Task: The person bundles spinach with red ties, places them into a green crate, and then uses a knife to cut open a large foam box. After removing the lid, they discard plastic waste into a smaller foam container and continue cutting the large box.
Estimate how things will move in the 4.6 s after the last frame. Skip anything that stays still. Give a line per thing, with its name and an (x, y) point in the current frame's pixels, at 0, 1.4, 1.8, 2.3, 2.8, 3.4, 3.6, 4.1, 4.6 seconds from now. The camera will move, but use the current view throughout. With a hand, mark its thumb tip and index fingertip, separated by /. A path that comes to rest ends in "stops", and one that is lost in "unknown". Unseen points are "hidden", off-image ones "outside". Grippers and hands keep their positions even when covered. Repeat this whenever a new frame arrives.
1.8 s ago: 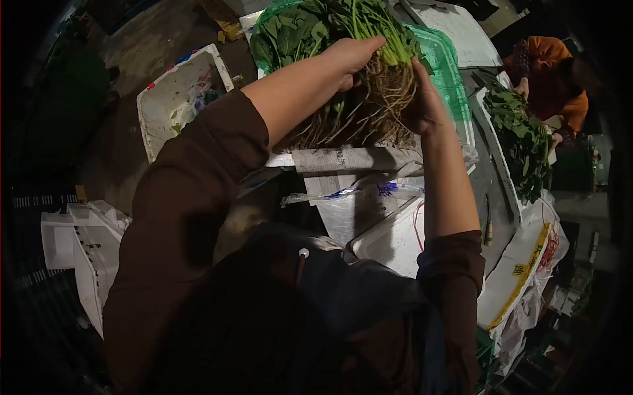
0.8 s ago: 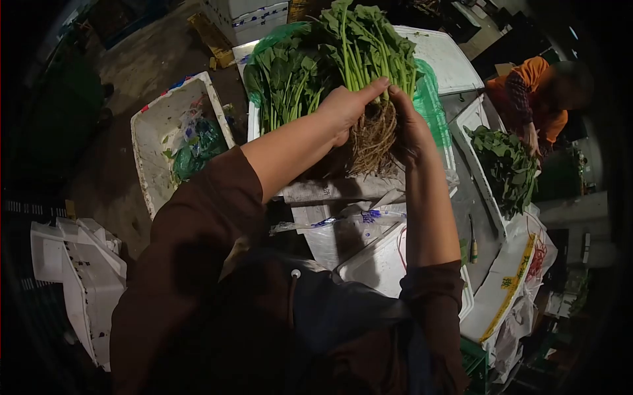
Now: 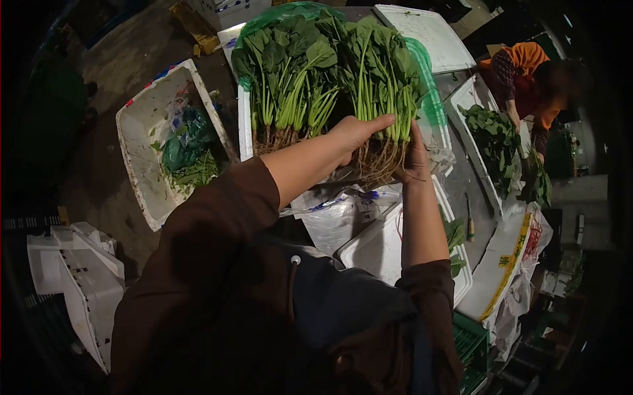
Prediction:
large spinach bunch with roots: (384, 94) (500, 219) (475, 281) (423, 271) (426, 262) (447, 247) stops
spinach bunch with roots: hidden hidden hidden hidden hidden (336, 100) (329, 98) (325, 98) (319, 96)
left hand: (392, 118)/(382, 133) (494, 270)/(485, 235) (471, 317)/(468, 304) (425, 304)/(419, 291) (414, 285)/(400, 262) (308, 141)/(286, 109) (294, 126)/(261, 96) (299, 114)/(262, 99) (288, 104)/(284, 117)
right hand: (412, 119)/(385, 119) (510, 264)/(500, 237) (478, 315)/(474, 296) (427, 306)/(426, 298) (435, 303)/(439, 302) (372, 137)/(396, 134) (389, 136)/(387, 142) (346, 128)/(355, 125) (329, 124)/(328, 126)

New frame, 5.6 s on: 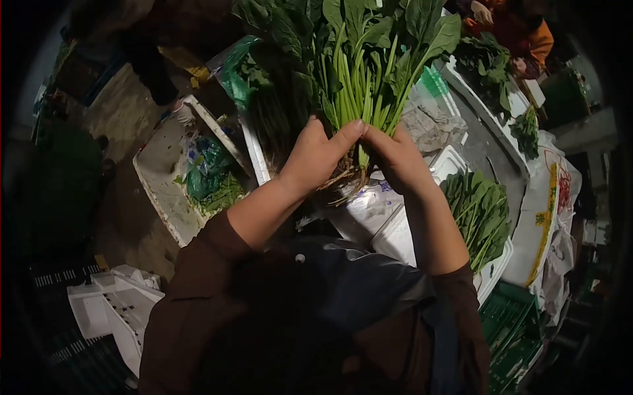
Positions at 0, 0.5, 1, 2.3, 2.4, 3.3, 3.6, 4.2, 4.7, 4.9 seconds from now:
large spinach bunch with roots: (477, 217) (477, 217) hidden (466, 240) (467, 240) (469, 241) (477, 250) (471, 249) (477, 257) (480, 258)
spinach bunch with roots: (356, 89) (491, 224) (483, 253) hidden hidden hidden hidden hidden hidden hidden
single spinach plant: hidden hidden hidden (459, 208) (465, 205) (481, 241) (485, 252) hidden hidden hidden
single spinach plant: hidden hidden hidden hidden hidden (468, 256) (468, 256) (436, 220) (494, 252) (486, 249)
left hand: (360, 122)/(358, 107) (470, 252)/(471, 232) (478, 276)/(465, 258) (451, 214)/(444, 202) (458, 210)/(451, 199) (480, 115)/(474, 115) (476, 265)/(472, 275) (430, 235)/(425, 219) (486, 263)/(481, 255) (474, 267)/(469, 257)
right hand: (366, 125)/(353, 122) (470, 254)/(464, 238) (473, 277)/(460, 276) (474, 264)/(477, 253) (473, 264)/(477, 253) (471, 263)/(477, 251) (481, 270)/(492, 261) (467, 267)/(472, 261) (473, 269)/(478, 262) (488, 278)/(494, 270)

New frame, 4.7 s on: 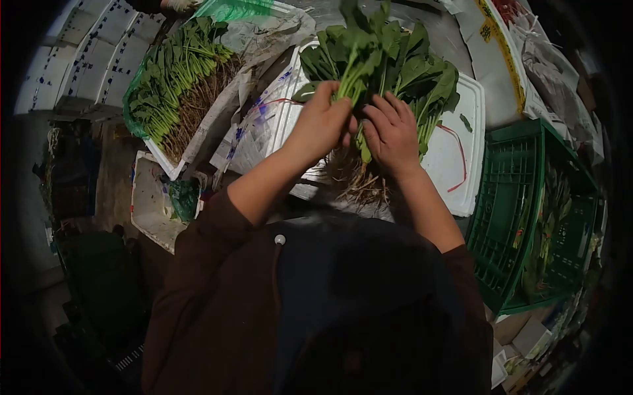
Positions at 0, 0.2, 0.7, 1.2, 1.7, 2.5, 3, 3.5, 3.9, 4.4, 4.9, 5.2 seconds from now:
large spinach bunch with roots: (384, 107) (383, 105) (382, 104) (389, 107) (389, 106) (376, 111) (376, 111) (376, 111) (379, 103) (378, 106) (380, 100) (377, 92)
red tie: (451, 134) (451, 134) (451, 134) (451, 134) (451, 134) (451, 136) (426, 178) (440, 146) (400, 98) (400, 85) (370, 105) (377, 104)
single spinach plant: (351, 79) (363, 87) hidden hidden hidden hidden hidden hidden hidden hidden hidden hidden
left hand: (346, 98)/(346, 96) (364, 117)/(360, 113) (356, 109)/(338, 89) (366, 85)/(348, 70) (382, 107)/(376, 77) (290, 116)/(293, 99) (283, 110)/(284, 105) (304, 92)/(310, 91) (374, 88)/(380, 99) (373, 88)/(374, 98) (386, 110)/(392, 113) (384, 116)/(387, 117)
right hand: (372, 121)/(371, 109) (395, 117)/(394, 102) (378, 124)/(382, 106) (395, 127)/(406, 122) (400, 132)/(412, 121) (459, 149)/(463, 144) (442, 193)/(444, 195) (464, 144)/(458, 139) (384, 111)/(386, 116) (390, 83)/(384, 88) (392, 102)/(398, 97) (388, 123)/(391, 121)

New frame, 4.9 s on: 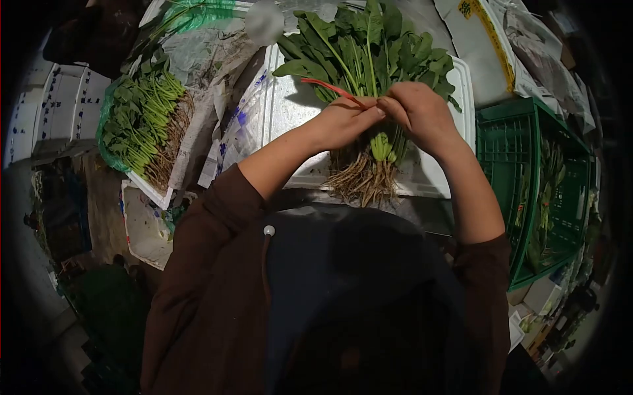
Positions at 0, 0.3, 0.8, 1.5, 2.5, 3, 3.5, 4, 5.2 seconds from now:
large spinach bunch with roots: (368, 97) (363, 88) (367, 86) (366, 91) (370, 82) (372, 84) (375, 92) (384, 93) (376, 91)
red tie: (356, 101) (360, 98) (388, 106) (360, 120) (398, 105) (396, 110) (393, 127) (398, 122) (388, 125)
left hand: (380, 111)/(385, 111) (378, 118)/(381, 117) (374, 121)/(374, 112) (350, 104)/(339, 119) (392, 128)/(388, 123) (385, 132)/(374, 131) (382, 123)/(380, 127) (379, 131)/(384, 124) (374, 122)/(361, 126)
right hand: (385, 102)/(391, 95) (384, 126)/(387, 123) (397, 104)/(402, 108) (396, 102)/(401, 117) (403, 102)/(395, 102) (406, 94)/(400, 98) (418, 131)/(413, 133) (415, 125)/(409, 108) (406, 136)/(411, 134)

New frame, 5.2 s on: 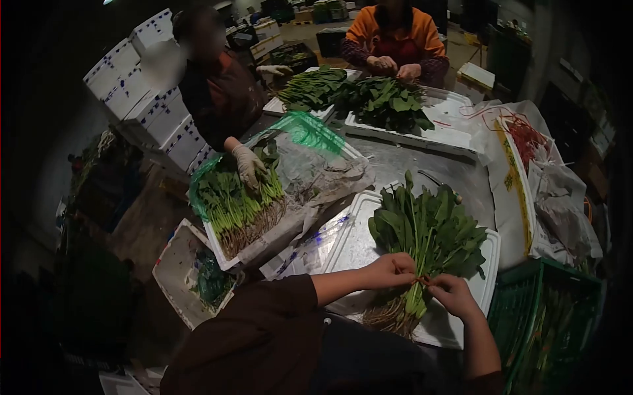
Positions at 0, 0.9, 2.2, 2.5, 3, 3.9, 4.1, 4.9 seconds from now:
large spinach bunch with roots: (420, 255) (422, 254) (475, 259) (522, 283) (575, 338) hidden hidden (556, 350)
red tie: (421, 280) (416, 281) (438, 292) (507, 304) (572, 339) hidden hidden hidden
left hand: (412, 276)/(403, 277) (391, 270)/(381, 276) (418, 254)/(428, 260) (498, 281)/(522, 284) (582, 324)/(575, 329) (547, 352)/(546, 340) stops
right hand: (431, 290)/(435, 289) (441, 294)/(443, 291) (452, 320)/(449, 310) (538, 355)/(540, 348) unknown

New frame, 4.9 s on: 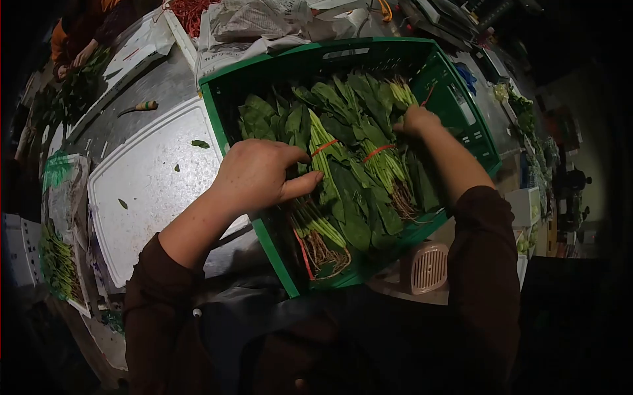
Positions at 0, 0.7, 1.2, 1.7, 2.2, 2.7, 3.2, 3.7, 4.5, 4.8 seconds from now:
small spinach bunch with roots: (61, 265) (61, 265) (61, 265) (61, 265) (61, 265) (61, 265) (61, 265) (64, 269) (60, 277) (56, 276)
left hand: (314, 178)/(297, 165) (313, 171)/(297, 162) (311, 171)/(292, 165) (303, 185)/(286, 175) (141, 279)/(135, 274) (118, 328)/(116, 324) (70, 313)/(69, 311) (67, 295)/(70, 300) (65, 292)/(66, 296) (56, 287)/(59, 289)
right hand: (398, 124)/(414, 111) (394, 105)/(413, 104) (401, 112)/(423, 100) (388, 122)/(394, 96) (181, 107)/(169, 70) (145, 274)/(136, 268) (71, 262)/(69, 253) (63, 250)/(66, 236) (56, 277)/(66, 279) (52, 273)/(60, 280)

